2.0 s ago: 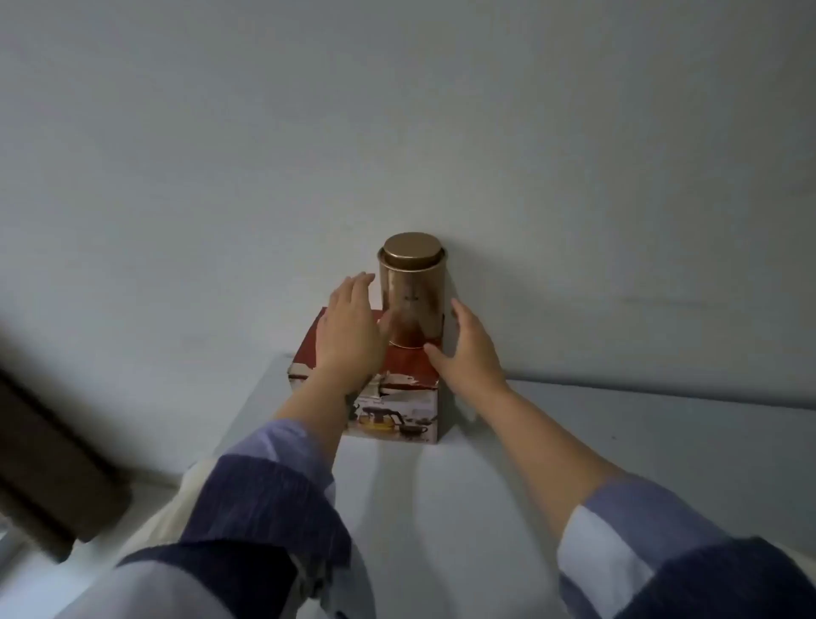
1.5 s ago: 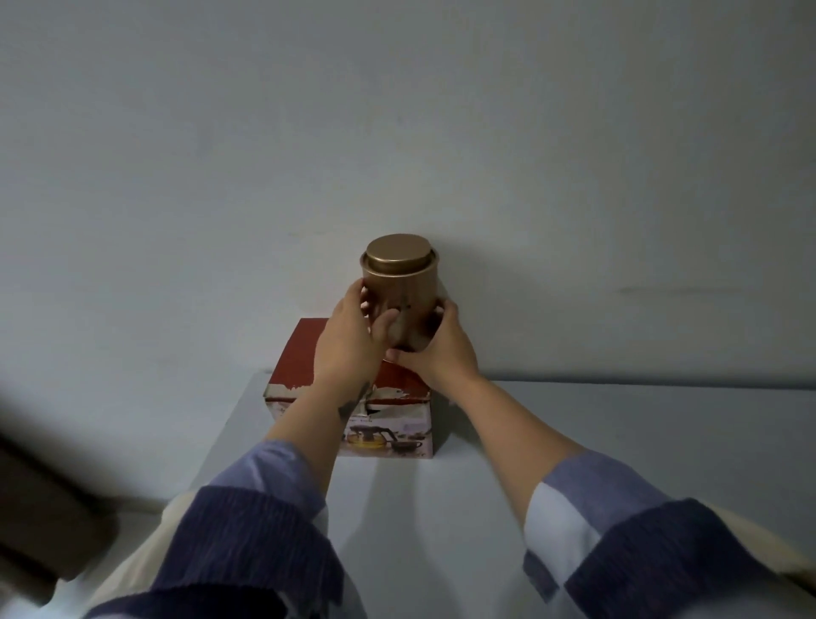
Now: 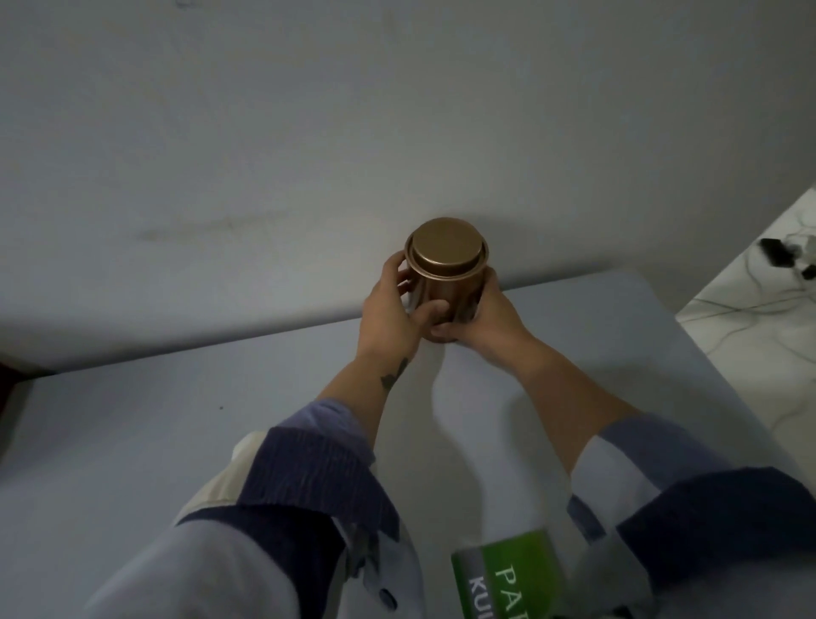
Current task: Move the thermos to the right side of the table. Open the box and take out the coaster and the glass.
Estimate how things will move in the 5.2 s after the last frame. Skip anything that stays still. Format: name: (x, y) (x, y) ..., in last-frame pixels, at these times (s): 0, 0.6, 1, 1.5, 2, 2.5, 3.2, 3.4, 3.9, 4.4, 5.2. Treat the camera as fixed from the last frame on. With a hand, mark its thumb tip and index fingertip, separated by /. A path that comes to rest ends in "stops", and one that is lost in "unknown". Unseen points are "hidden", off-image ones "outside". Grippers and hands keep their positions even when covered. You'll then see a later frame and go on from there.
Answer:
gold metal thermos canister: (446, 277) (463, 283) stops
red cardboard tea set box: (9, 387) (9, 387) (9, 387) (9, 387) outside outside outside outside outside outside outside
left hand: (443, 303)/(408, 252) (334, 373)/(315, 300) outside outside outside outside outside outside outside outside outside
right hand: (431, 331)/(468, 268) (426, 393)/(443, 356) (82, 579)/(176, 468) outside outside outside outside outside outside outside outside

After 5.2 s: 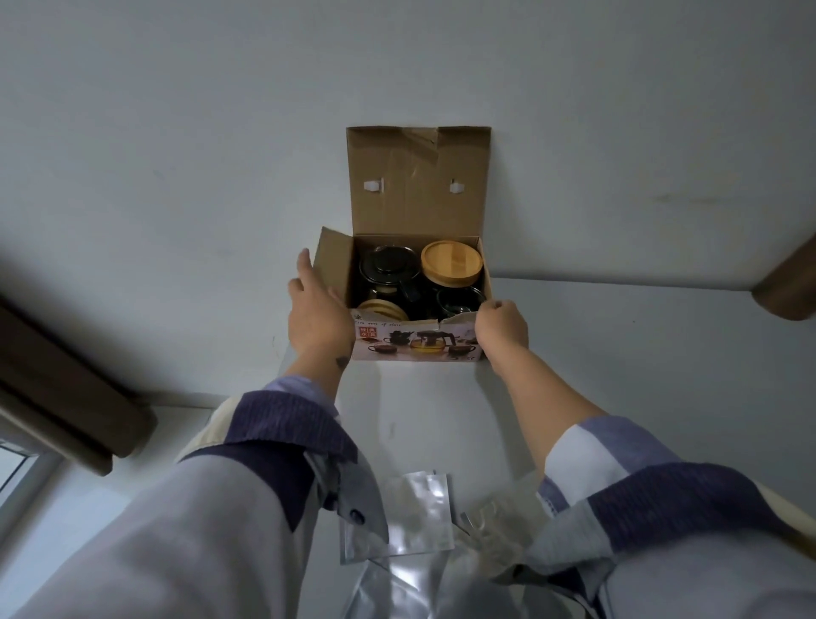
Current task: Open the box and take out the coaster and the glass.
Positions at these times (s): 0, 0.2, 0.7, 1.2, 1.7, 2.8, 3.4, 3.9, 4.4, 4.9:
round bamboo coaster stack with dark stripes: (451, 262) (451, 262) (451, 262) (444, 261) (490, 271) (691, 293) (696, 292) stops
left hand: (327, 289)/(305, 256) (355, 287)/(345, 294) (418, 337)/(349, 294) (414, 334)/(351, 304) (395, 312)/(348, 260) (659, 421)/(619, 346) (659, 422)/(617, 347) (558, 316)/(548, 302) (374, 302)/(364, 280) (363, 308)/(349, 274)
right hand: (496, 301)/(493, 309) (491, 301)/(496, 283) (461, 270)/(477, 252) (427, 281)/(443, 253) (472, 289)/(498, 259) (678, 304)/(701, 289) (677, 311)/(709, 278) (611, 316)/(611, 304) (419, 289)/(410, 282) (397, 294)/(388, 293)

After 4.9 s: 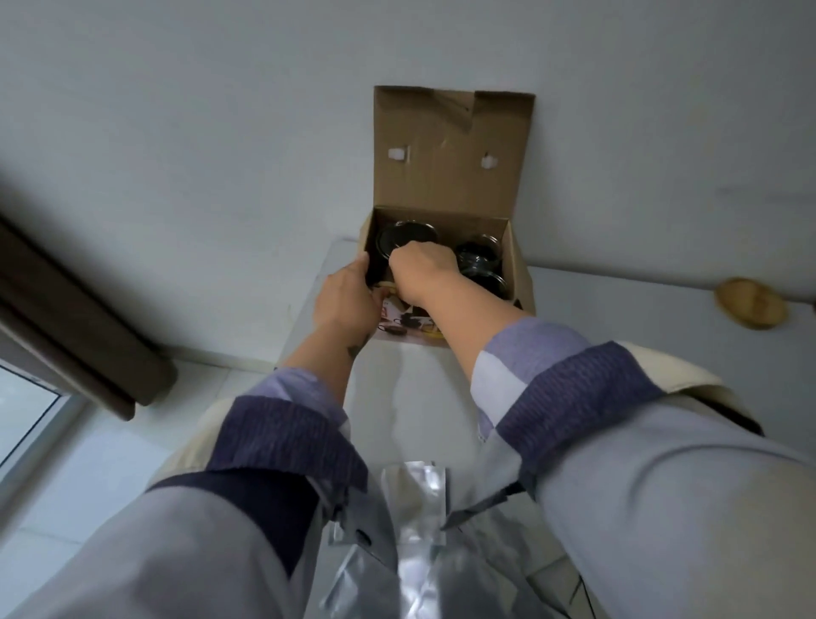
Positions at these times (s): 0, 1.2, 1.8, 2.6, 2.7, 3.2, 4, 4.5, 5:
light round bamboo coaster stack: hidden (674, 329) (651, 299) (663, 291) stops
glass cup with black handle: (482, 281) (482, 281) (482, 281) (482, 281) (482, 281) (482, 281) (466, 282) (482, 251) (581, 277)
left hand: (375, 286)/(364, 248) (639, 320)/(650, 269) (602, 405)/(580, 330) (603, 406)/(577, 331) (602, 401)/(574, 334) (475, 269)/(444, 230) (449, 320)/(382, 246) (447, 317)/(382, 246) (450, 313)/(417, 249)
right hand: (413, 274)/(404, 272) (674, 329)/(675, 323) (646, 319)/(662, 295) (638, 325)/(660, 286) (639, 335)/(658, 299) (533, 276)/(534, 251) (455, 297)/(492, 271) (455, 263)/(502, 234) (551, 277)/(608, 253)

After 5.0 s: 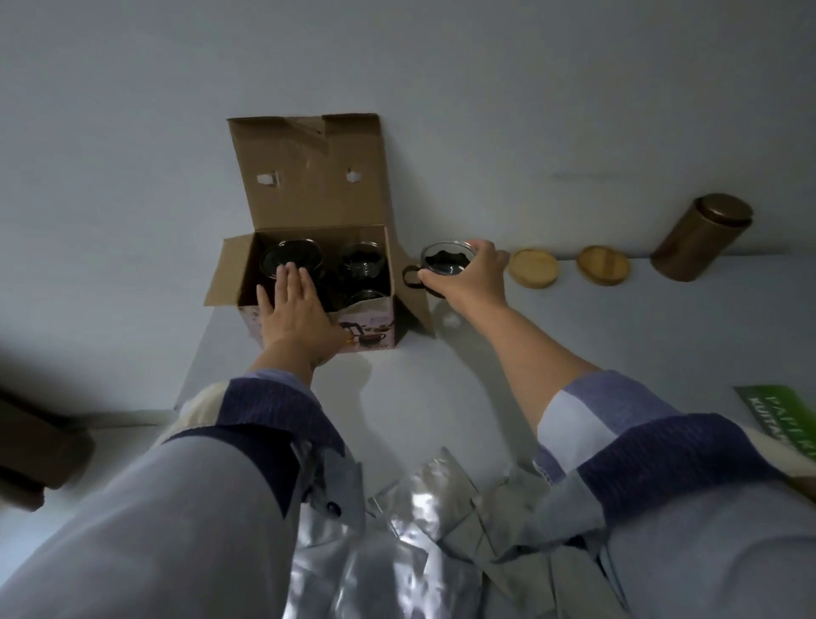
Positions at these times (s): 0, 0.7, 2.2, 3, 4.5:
glass cup with black handle: (446, 267) (568, 327) stops
left hand: (341, 319)/(299, 265) (519, 402)/(482, 346) (326, 296)/(283, 260) (324, 317)/(276, 267) (498, 403)/(476, 351)
right hand: (419, 271)/(466, 242) (547, 336)/(582, 311) (349, 283)/(357, 275) (364, 303)/(373, 290) (553, 386)/(590, 357)

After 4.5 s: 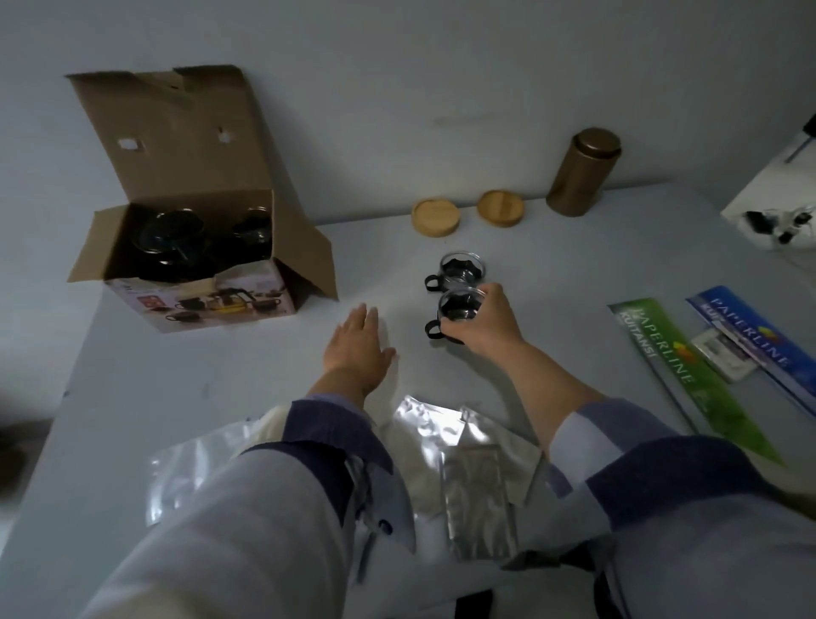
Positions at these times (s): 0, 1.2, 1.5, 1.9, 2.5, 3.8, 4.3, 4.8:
glass cup with black handle: (462, 313) hidden hidden hidden hidden (484, 333) stops
glass cup with black handle: (251, 227) (251, 227) (251, 227) (247, 231) (247, 195) (535, 263) stops
left hand: (392, 344)/(370, 300) (293, 258)/(274, 226) (237, 255)/(180, 216) (237, 260)/(174, 225) (237, 260)/(176, 225) (439, 345)/(397, 300) stops
right hand: (437, 321)/(474, 292) (358, 280)/(362, 249) (256, 240)/(266, 213) (243, 250)/(266, 208) (222, 215)/(261, 167) (509, 271)/(550, 248) (503, 275)/(550, 251) (512, 273)/(532, 234)

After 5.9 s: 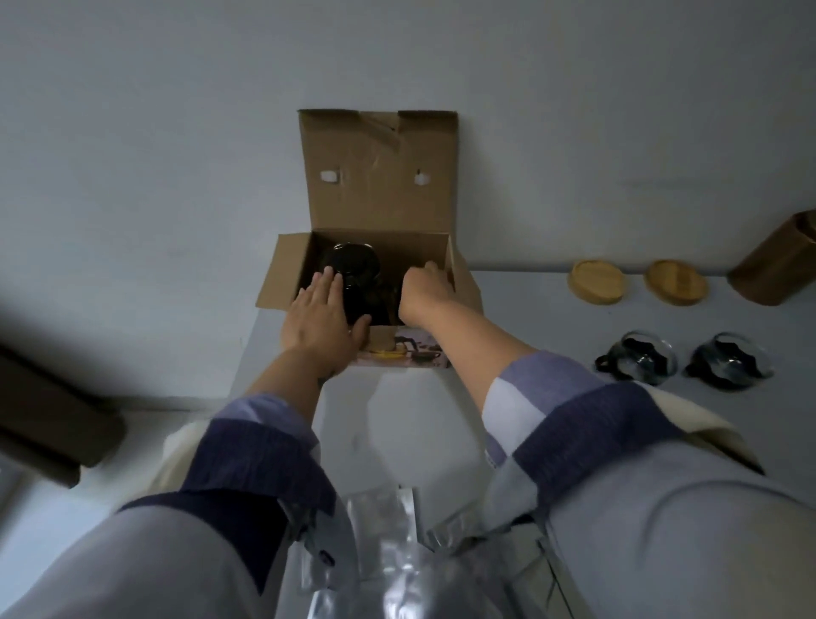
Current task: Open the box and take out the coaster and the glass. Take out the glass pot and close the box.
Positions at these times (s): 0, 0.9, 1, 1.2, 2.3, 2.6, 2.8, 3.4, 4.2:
glass cup with black handle: hidden (403, 270) (406, 261) (429, 252) (767, 412) (763, 437) (763, 438) (787, 439) (787, 439)
left hand: (368, 306)/(335, 263) (365, 305)/(333, 263) (365, 306)/(333, 264) (365, 308)/(333, 266) (629, 484)/(594, 413) (622, 484)/(590, 411) (615, 486)/(588, 411) (553, 410)/(542, 365) (328, 321)/(329, 301)
right hand: (414, 309)/(415, 285) (416, 293)/(412, 240) (408, 291)/(416, 230) (407, 272)/(446, 223) (748, 423)/(797, 399) (744, 449)/(790, 425) (747, 454)/(791, 422) (735, 413)/(747, 365) (365, 294)/(379, 309)

